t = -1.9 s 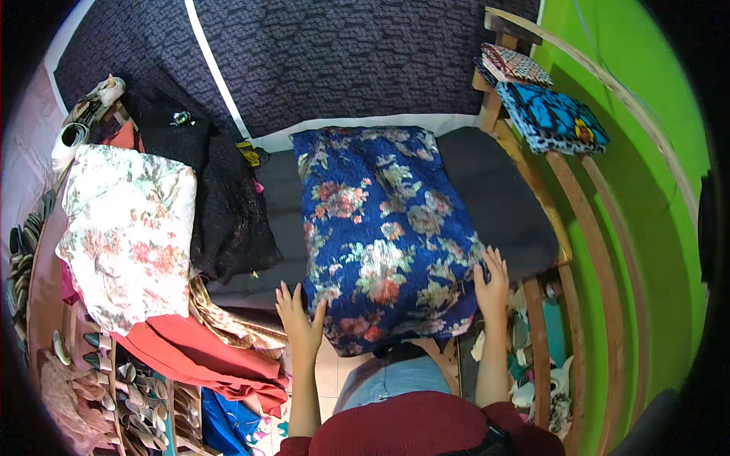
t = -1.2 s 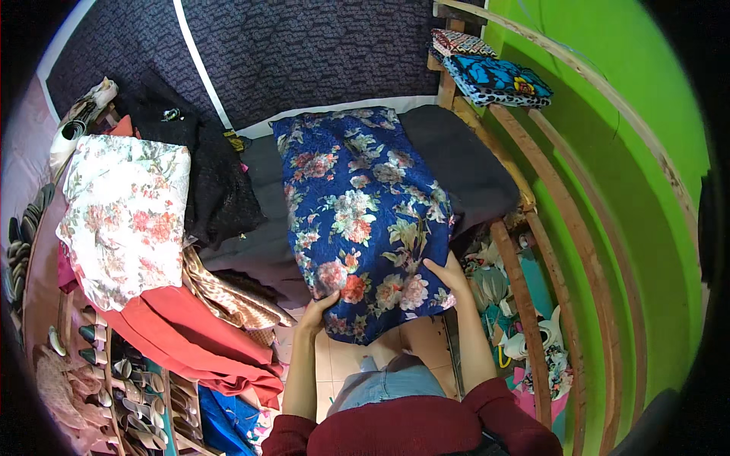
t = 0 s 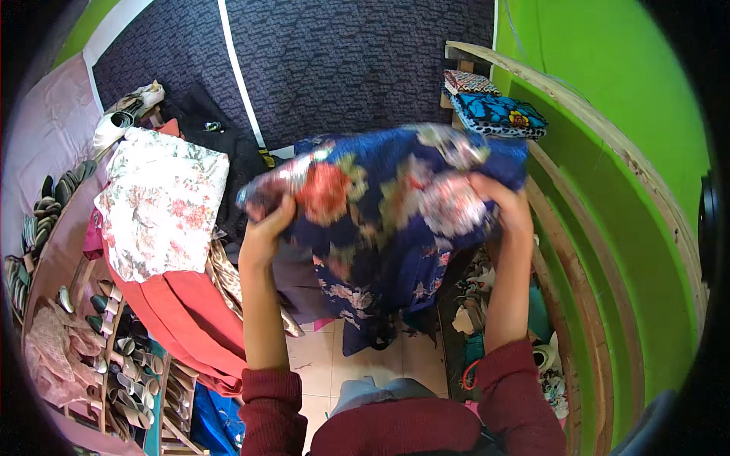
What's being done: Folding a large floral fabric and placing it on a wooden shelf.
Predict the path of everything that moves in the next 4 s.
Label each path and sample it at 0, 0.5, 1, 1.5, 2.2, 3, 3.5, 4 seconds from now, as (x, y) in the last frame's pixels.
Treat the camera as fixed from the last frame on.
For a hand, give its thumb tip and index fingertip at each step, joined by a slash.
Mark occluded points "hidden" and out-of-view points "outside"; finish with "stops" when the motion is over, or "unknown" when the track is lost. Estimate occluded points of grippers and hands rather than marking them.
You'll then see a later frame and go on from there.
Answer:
blue floral fabric: (382, 217) (376, 269) (370, 227) (370, 227) (368, 220) (360, 210) (368, 213) (365, 208)
left hand: (287, 198)/(291, 186) (340, 370)/(341, 355) (331, 366)/(316, 361) (313, 273)/(301, 266) (313, 174)/(298, 183) (285, 159)/(278, 153) (300, 157)/(299, 161) (311, 175)/(310, 189)
right hand: (473, 185)/(473, 169) (434, 361)/(432, 347) (429, 359)/(438, 344) (431, 276)/(430, 265) (404, 171)/(416, 167) (403, 135)/(402, 132) (414, 136)/(416, 135) (412, 156)/(412, 162)

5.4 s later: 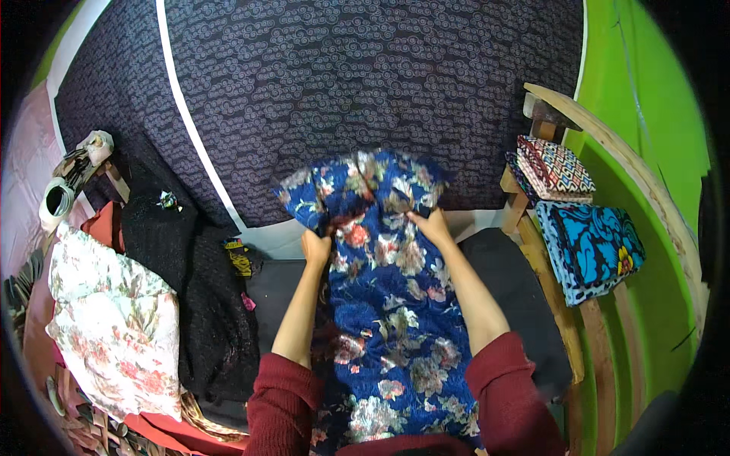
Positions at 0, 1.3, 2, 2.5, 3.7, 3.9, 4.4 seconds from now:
blue floral fabric: (386, 302) (388, 379) (398, 400) (401, 376) (392, 371) (389, 372) (388, 377)
left hand: (335, 225)/(324, 220) (305, 409)/(302, 369) (259, 420)/(269, 412) (324, 302)/(314, 311) (280, 301)/(288, 314) (265, 305)/(271, 322) (284, 306)/(281, 317)
right hand: (416, 211)/(425, 200) (494, 394)/(492, 359) (525, 432)/(508, 425) (460, 296)/(469, 307) (493, 284)/(491, 297) (507, 286)/(507, 303) (488, 293)/(493, 294)

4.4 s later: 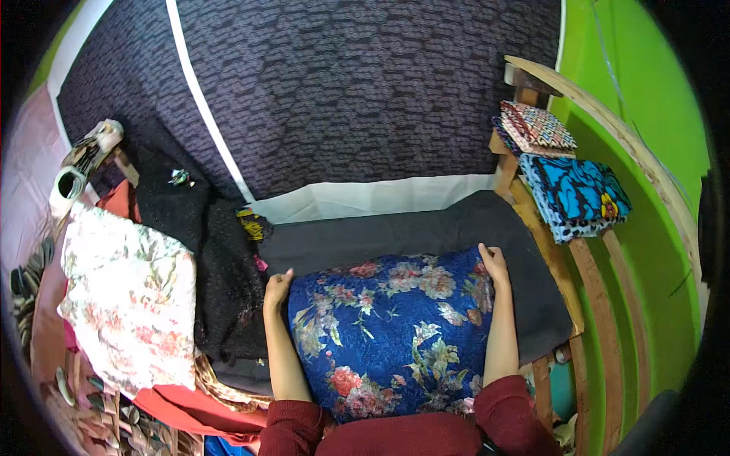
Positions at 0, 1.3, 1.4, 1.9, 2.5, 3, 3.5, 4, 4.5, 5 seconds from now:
blue floral fabric: (390, 335) (388, 347) (385, 345) (400, 251) (395, 287) (399, 295) (397, 303) (402, 315) (404, 316) (406, 327)
left hand: (288, 270)/(286, 282) (314, 319)/(306, 306) (310, 316)/(300, 301) (316, 172)/(308, 159) (308, 238)/(285, 233) (337, 316)/(345, 296) (267, 279)/(278, 271) (327, 433)/(324, 415) (347, 421)/(317, 378) (323, 409)/(333, 394)
right hand: (478, 248)/(483, 250) (447, 318)/(454, 295) (448, 319)/(454, 296) (452, 170)/(464, 149) (477, 202)/(488, 199) (473, 282)/(455, 262) (505, 255)/(491, 235) (483, 414)/(480, 385) (464, 412)/(490, 355) (497, 390)/(489, 361)

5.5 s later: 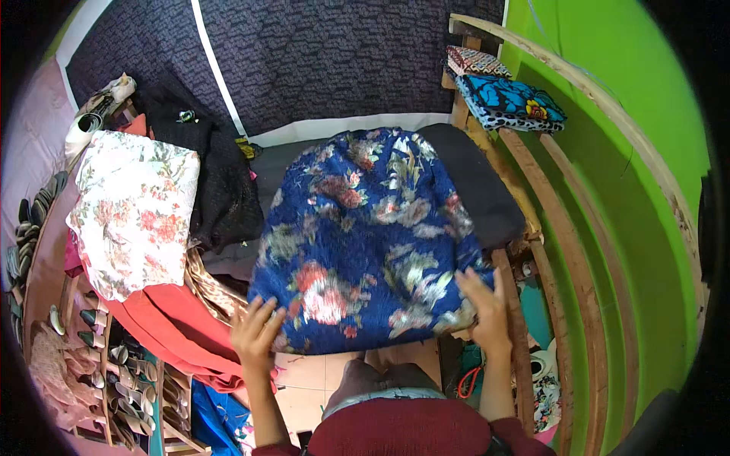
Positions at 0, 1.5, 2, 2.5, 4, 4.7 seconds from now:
blue floral fabric: (371, 245) (374, 219) (367, 211) (369, 213) (368, 205) (374, 207)
left hand: (277, 323)/(280, 309) (281, 180)/(279, 178) (304, 159)/(299, 169) (295, 166)/(283, 184) (330, 169)/(333, 159) (324, 166)/(312, 180)
right hand: (470, 306)/(459, 278) (442, 178)/(438, 172) (424, 136)/(426, 149) (436, 149)/(443, 170) (395, 153)/(393, 138) (425, 146)/(426, 159)

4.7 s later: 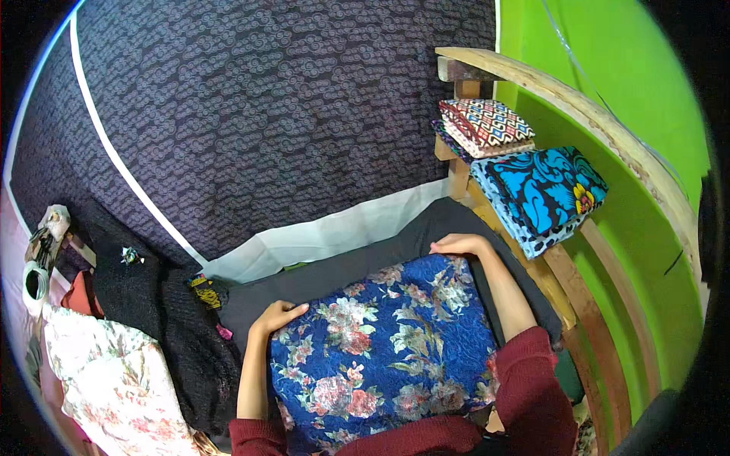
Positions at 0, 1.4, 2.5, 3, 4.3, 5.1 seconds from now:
blue floral fabric: (382, 348) (373, 370) (253, 161) (351, 352) (329, 297) (357, 373)
left hand: (307, 310)/(296, 321) (282, 346)/(283, 330) (125, 131)/(117, 102) (284, 444)/(277, 422) (264, 328)/(239, 322) (289, 430)/(285, 425)
right hand: (429, 252)/(430, 260) (400, 320)/(398, 313) (361, 61)/(335, 14) (459, 365)/(432, 350) (403, 262)/(417, 242) (456, 367)/(453, 346)

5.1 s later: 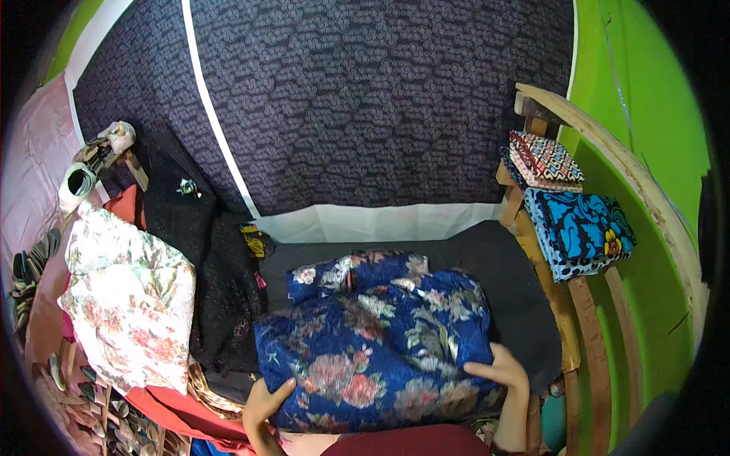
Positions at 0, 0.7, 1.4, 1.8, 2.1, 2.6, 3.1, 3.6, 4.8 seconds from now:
blue floral fabric: (379, 344) (387, 348) (390, 325) (384, 322) (390, 320) (397, 321) (397, 325) (394, 324) (377, 326)
left hand: (293, 381)/(290, 377) (292, 311)/(281, 313) (308, 265)/(298, 266) (296, 272)/(288, 279) (325, 260)/(298, 240) (363, 267)/(357, 259) (358, 261)/(335, 263) (327, 252)/(320, 248) (286, 403)/(299, 414)
right hand: (467, 365)/(469, 348) (407, 300)/(416, 279) (415, 260)/(421, 246) (433, 250)/(436, 233) (431, 276)/(434, 243) (423, 280)/(426, 261) (465, 280)/(472, 263) (473, 248)/(478, 243) (389, 257)/(388, 235)

